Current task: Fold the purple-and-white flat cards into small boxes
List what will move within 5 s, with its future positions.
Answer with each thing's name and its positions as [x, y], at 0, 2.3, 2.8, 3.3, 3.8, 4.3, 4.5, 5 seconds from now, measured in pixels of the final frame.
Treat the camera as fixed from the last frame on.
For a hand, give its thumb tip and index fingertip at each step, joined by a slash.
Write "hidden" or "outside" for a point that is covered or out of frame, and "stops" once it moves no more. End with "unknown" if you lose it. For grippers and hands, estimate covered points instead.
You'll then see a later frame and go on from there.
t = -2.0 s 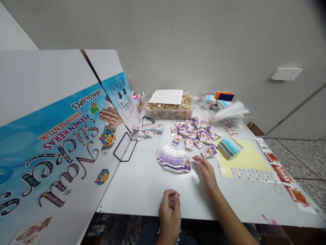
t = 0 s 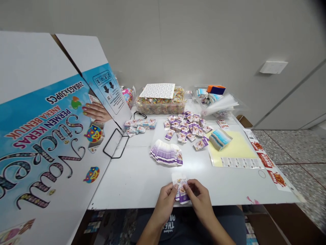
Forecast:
purple-and-white card box: [182, 190] [207, 178] [209, 178] [206, 178] [198, 185] [190, 163] [189, 167] [187, 168]
purple-and-white card box: [176, 188] [169, 188] stops
right hand: [185, 185]/[184, 186] [212, 176]/[213, 176] [213, 176]/[214, 175] [210, 176]/[211, 175] [202, 180]/[204, 174] [191, 172]/[192, 162] [190, 172]/[191, 156] [191, 165]/[189, 169]

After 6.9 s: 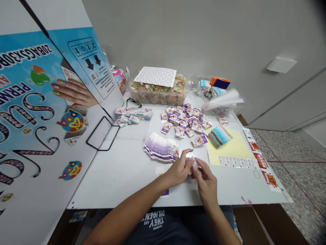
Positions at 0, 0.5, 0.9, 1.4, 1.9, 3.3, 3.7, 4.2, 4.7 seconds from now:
purple-and-white card box: [166, 193] [163, 190] [161, 188] [185, 179] [189, 175] [188, 178] [191, 178] [195, 179] [195, 177]
left hand: [194, 160]/[195, 152] [182, 158]/[180, 149] [153, 141]/[158, 139] [166, 141]/[176, 149] [196, 173]/[196, 173] [192, 169]/[195, 180] [199, 169]/[197, 171] [201, 170]/[198, 176] [201, 171]/[200, 177]
right hand: [195, 168]/[195, 160] [208, 150]/[205, 143] [160, 210]/[159, 184] [193, 193]/[185, 183] [193, 189]/[190, 177] [193, 181]/[190, 170] [198, 172]/[199, 162] [204, 168]/[204, 170] [203, 173]/[203, 174]

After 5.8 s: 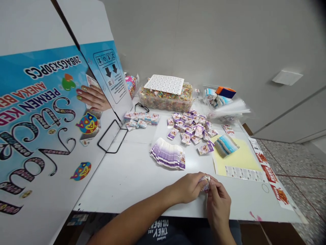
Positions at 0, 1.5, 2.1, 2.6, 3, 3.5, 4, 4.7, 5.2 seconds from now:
purple-and-white card box: [205, 184] [205, 184] [197, 176] [198, 177] [169, 135] stops
purple-and-white card box: hidden hidden hidden [183, 160] [183, 160] [182, 161] [188, 156] [203, 188] [206, 183]
left hand: [208, 182]/[212, 182] [207, 177]/[209, 185] [201, 172]/[201, 167] [201, 170]/[199, 165] [201, 171]/[197, 163] [205, 192]/[199, 198] [200, 176]/[190, 186] [212, 187]/[209, 191] [208, 179]/[209, 185]
right hand: [211, 182]/[208, 181] [210, 182]/[210, 174] [202, 177]/[200, 172] [202, 174]/[199, 168] [217, 157]/[213, 151] [187, 167]/[185, 158] [195, 162]/[191, 161] [204, 194]/[205, 179] [205, 185]/[198, 182]

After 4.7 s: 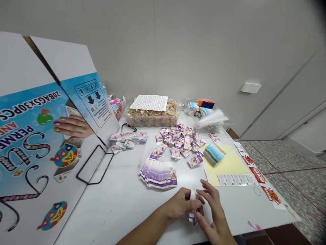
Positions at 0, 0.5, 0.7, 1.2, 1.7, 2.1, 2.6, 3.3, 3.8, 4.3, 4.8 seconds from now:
purple-and-white card box: [194, 206] [197, 199] [195, 206] [193, 201] [195, 193] [195, 193] [193, 191] hidden hidden hidden hidden
purple-and-white card box: hidden hidden hidden hidden [174, 175] [174, 175] [174, 175] [174, 175] [171, 176] [187, 184] [190, 203]
left hand: [202, 203]/[202, 207] [199, 194]/[202, 200] [195, 188]/[200, 193] [194, 187]/[196, 187] [195, 186]/[198, 182] [195, 188]/[198, 181] [193, 187]/[196, 180] [184, 193]/[185, 188] [153, 175]/[159, 172] [182, 173]/[191, 185] [200, 216]/[197, 216]
right hand: [198, 213]/[196, 194] [198, 202]/[190, 199] [196, 201]/[189, 192] [196, 192]/[194, 192] [201, 187]/[197, 188] [201, 186]/[200, 188] [199, 195]/[196, 188] [189, 170]/[187, 167] [174, 185]/[171, 176] [195, 195]/[190, 188] [197, 213]/[193, 201]

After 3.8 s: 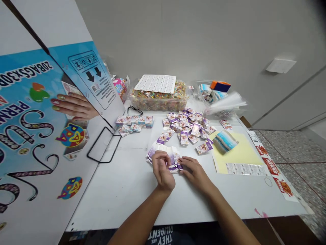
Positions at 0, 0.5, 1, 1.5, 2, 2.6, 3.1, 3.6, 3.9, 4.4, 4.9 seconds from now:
purple-and-white card box: [178, 161] [196, 172] [199, 190] [208, 190] [195, 189] [199, 182] [202, 176] [203, 179] [203, 179] [199, 174] hidden
left hand: [161, 160]/[167, 158] [192, 161]/[199, 172] [209, 204]/[205, 202] [208, 185]/[213, 190] [197, 176]/[203, 183] [200, 169]/[198, 173] [205, 173]/[205, 173] [205, 175]/[206, 174] [205, 173]/[207, 175] [199, 168]/[199, 167] [205, 182]/[204, 185]
right hand: [181, 170]/[178, 161] [203, 182]/[199, 176] [206, 200]/[201, 188] [206, 191]/[204, 195] [199, 190]/[196, 174] [205, 175]/[207, 170] [211, 170]/[209, 169] [210, 176]/[207, 170] [209, 178]/[207, 170] [203, 163]/[202, 157] [198, 154]/[196, 154]

